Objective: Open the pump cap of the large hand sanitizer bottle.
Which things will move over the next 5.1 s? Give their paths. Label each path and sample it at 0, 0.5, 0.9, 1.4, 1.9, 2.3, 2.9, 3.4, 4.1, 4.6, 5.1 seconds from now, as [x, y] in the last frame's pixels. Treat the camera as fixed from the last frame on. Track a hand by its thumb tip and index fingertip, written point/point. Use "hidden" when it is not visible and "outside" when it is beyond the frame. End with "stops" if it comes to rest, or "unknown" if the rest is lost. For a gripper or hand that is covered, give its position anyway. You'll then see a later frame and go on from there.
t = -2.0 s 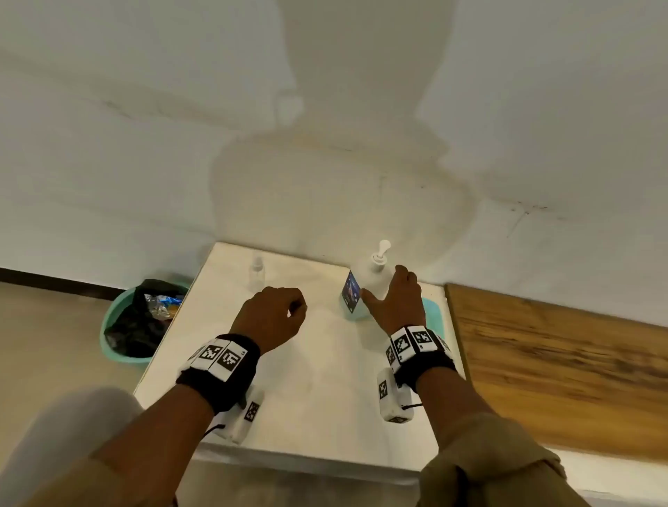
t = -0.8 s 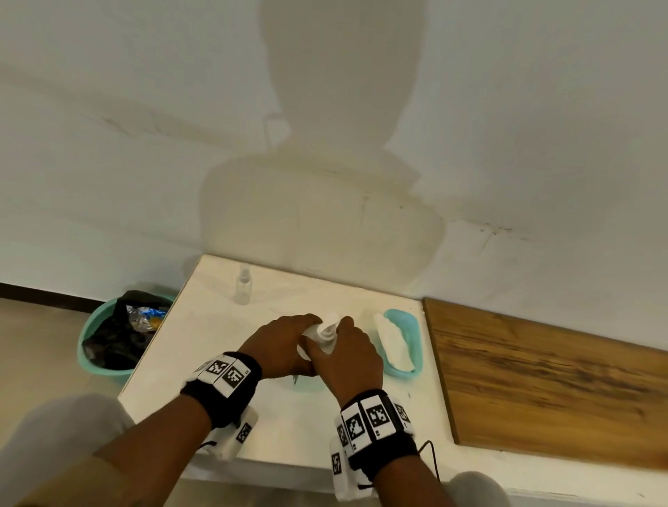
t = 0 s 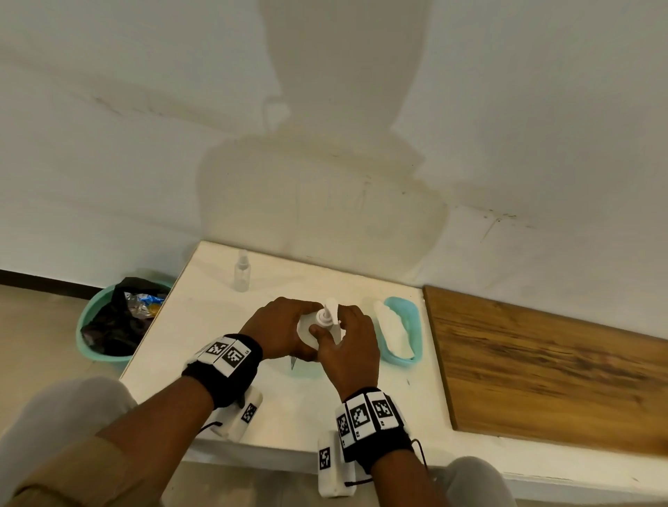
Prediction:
left hand: [323, 355]/[326, 321] [324, 359]/[327, 322] [322, 359]/[327, 319] [322, 359]/[325, 320] [321, 359]/[327, 315] [321, 360]/[326, 313] [323, 360]/[322, 320] [321, 361]/[315, 319] [320, 360]/[312, 317] stops

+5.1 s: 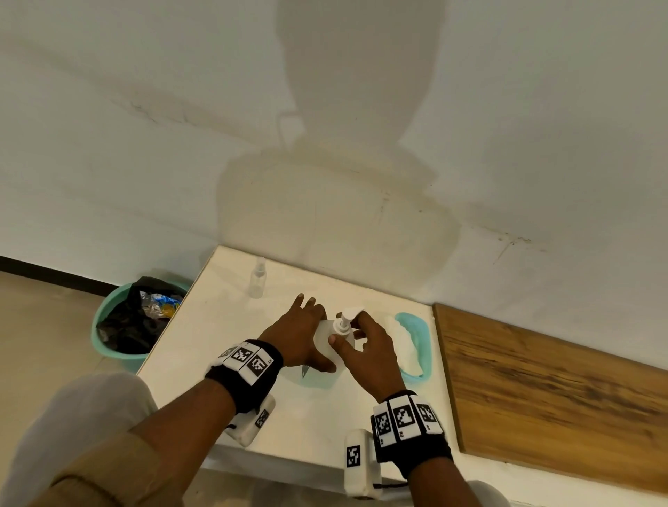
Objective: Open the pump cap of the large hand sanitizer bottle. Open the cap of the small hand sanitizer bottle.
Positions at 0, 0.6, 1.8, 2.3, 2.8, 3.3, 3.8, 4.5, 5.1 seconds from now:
large translucent sanitizer bottle: [322, 348] [322, 350] [322, 349] [322, 349] [327, 348] [330, 344] [338, 338] stops
white pump cap with tube: [343, 324] [343, 324] [341, 327] [342, 326] [350, 313] [439, 266] [464, 333] [430, 397] hidden
left hand: [334, 370]/[323, 325] [334, 374]/[323, 329] [333, 373]/[322, 327] [333, 371]/[322, 327] [334, 371]/[321, 327] [334, 364]/[322, 324] [341, 358]/[334, 321] [343, 354]/[339, 315] [340, 360]/[332, 305]
right hand: [330, 336]/[342, 324] [331, 339]/[343, 317] [329, 340]/[344, 321] [331, 337]/[342, 321] [336, 321]/[352, 309] [424, 273]/[433, 261] [449, 335]/[464, 325] [433, 387]/[449, 382] [417, 398]/[456, 383]

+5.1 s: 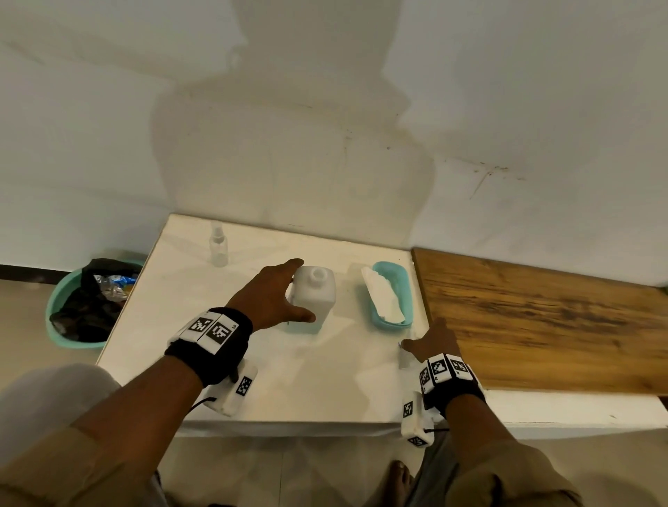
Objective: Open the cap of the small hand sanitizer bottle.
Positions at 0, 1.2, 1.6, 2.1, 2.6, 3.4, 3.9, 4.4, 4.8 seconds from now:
small clear sanitizer bottle: [218, 251] [218, 251] [213, 272] [206, 299] [228, 301] [227, 296] [236, 304] [239, 307] [242, 309]
small white spray cap: [217, 232] [217, 232] [223, 247] [230, 267] [238, 291] [235, 285] [242, 293] [246, 297] [247, 297]
left hand: [315, 320]/[301, 264] [217, 302]/[193, 255] [212, 297]/[194, 267] [205, 314]/[204, 291] [232, 320]/[227, 309] [237, 312]/[231, 295] [243, 326]/[234, 307] [250, 330]/[236, 313] [252, 334]/[238, 315]
right hand: [400, 344]/[438, 324] [216, 246]/[220, 218] [209, 251]/[209, 241] [208, 301]/[206, 292] [221, 292]/[239, 296] [231, 288]/[241, 262] [237, 296]/[248, 267] [238, 295]/[256, 273] [240, 297]/[259, 272]

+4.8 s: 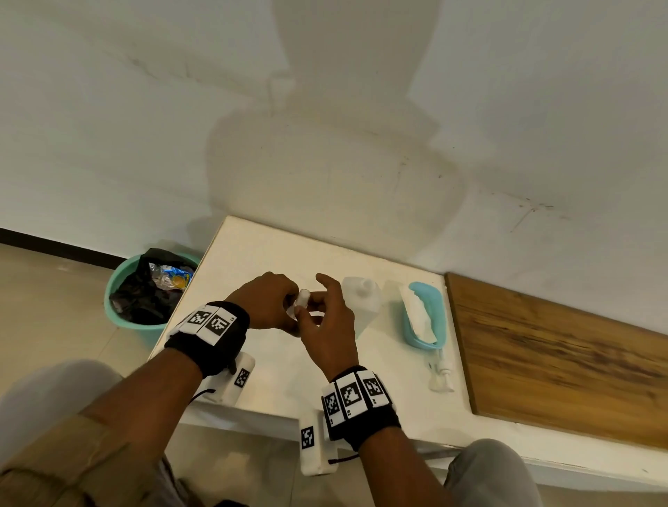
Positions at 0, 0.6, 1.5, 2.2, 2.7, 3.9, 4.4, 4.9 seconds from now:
small clear sanitizer bottle: [293, 309] [298, 311] [293, 314] [280, 306] [278, 304] [266, 300] stops
small white spray cap: [303, 298] [305, 301] [375, 280] [419, 351] hidden [393, 372] stops
tiny clear funnel: hidden hidden hidden [317, 283] [317, 283] hidden hidden [291, 311]
left hand: [301, 333]/[289, 315] [304, 335]/[291, 317] [294, 337]/[293, 315] [283, 326]/[277, 304] [279, 323]/[277, 302] [261, 312]/[267, 297] [262, 317]/[267, 297] [264, 320]/[267, 298]
right hand: [299, 297]/[315, 277] [299, 296]/[321, 277] [358, 289]/[371, 266] [411, 346]/[420, 344] [409, 363]/[429, 360] [302, 302]/[310, 278] [300, 302]/[300, 294] [285, 312]/[292, 305]

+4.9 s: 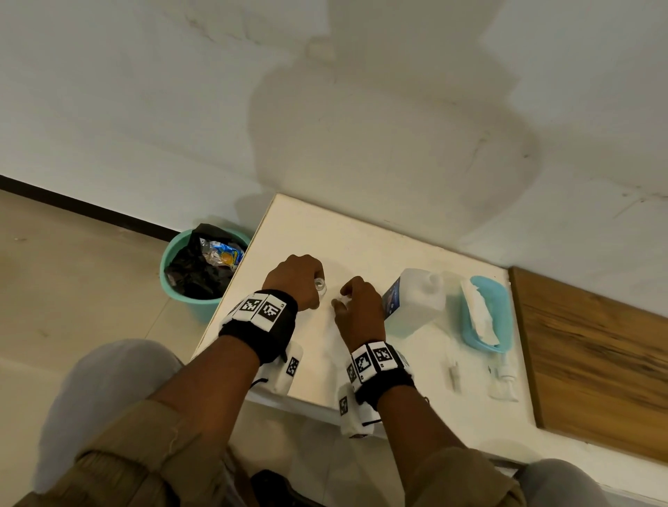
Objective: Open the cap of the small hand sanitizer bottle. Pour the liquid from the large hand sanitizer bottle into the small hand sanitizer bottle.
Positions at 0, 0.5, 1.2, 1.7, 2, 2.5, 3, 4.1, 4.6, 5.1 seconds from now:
small clear sanitizer bottle: [319, 286] [320, 287] [320, 286] [319, 288] [322, 296] [334, 290] [337, 293] [343, 304] [344, 302] [350, 300]
tiny clear funnel: [342, 300] [340, 286] [326, 273] [322, 279] [326, 284] [336, 281] [340, 283] [346, 295] [347, 292] [353, 290]
left hand: [316, 307]/[319, 284] [316, 306]/[320, 285] [317, 307]/[317, 282] [320, 308]/[320, 283] [324, 310]/[323, 283] [333, 309]/[333, 280] [337, 310]/[336, 283] [342, 324]/[342, 297] [342, 322]/[342, 297] [348, 319]/[348, 291]
right hand: [336, 300]/[343, 293] [350, 285]/[346, 273] [336, 282]/[332, 269] [334, 295]/[323, 286] [332, 301]/[326, 279] [413, 284]/[432, 265] [405, 309]/[453, 285] [387, 309]/[432, 292] [384, 307]/[423, 284] [396, 318]/[421, 275]

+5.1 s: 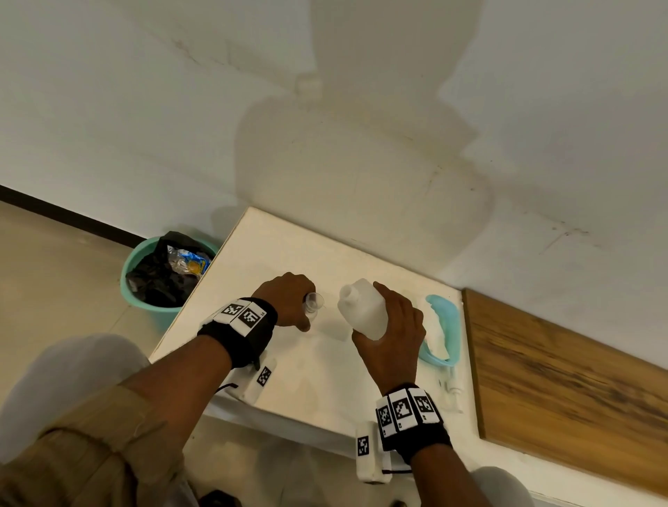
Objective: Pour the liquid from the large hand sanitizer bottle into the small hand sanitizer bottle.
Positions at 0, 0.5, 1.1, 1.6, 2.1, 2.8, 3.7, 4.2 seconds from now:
small clear sanitizer bottle: [311, 310] [317, 312] [320, 317] [321, 319] [316, 323] stops
tiny clear funnel: [314, 301] [320, 303] [323, 307] [324, 310] [319, 317] stops
left hand: [308, 329]/[310, 302] [313, 331]/[313, 305] [318, 336]/[319, 309] [318, 341]/[319, 314] [310, 345]/[314, 319] [302, 342]/[315, 320] stops
right hand: [353, 329]/[377, 289] [356, 335]/[377, 291] [358, 340]/[374, 293] [358, 340]/[374, 295] stops

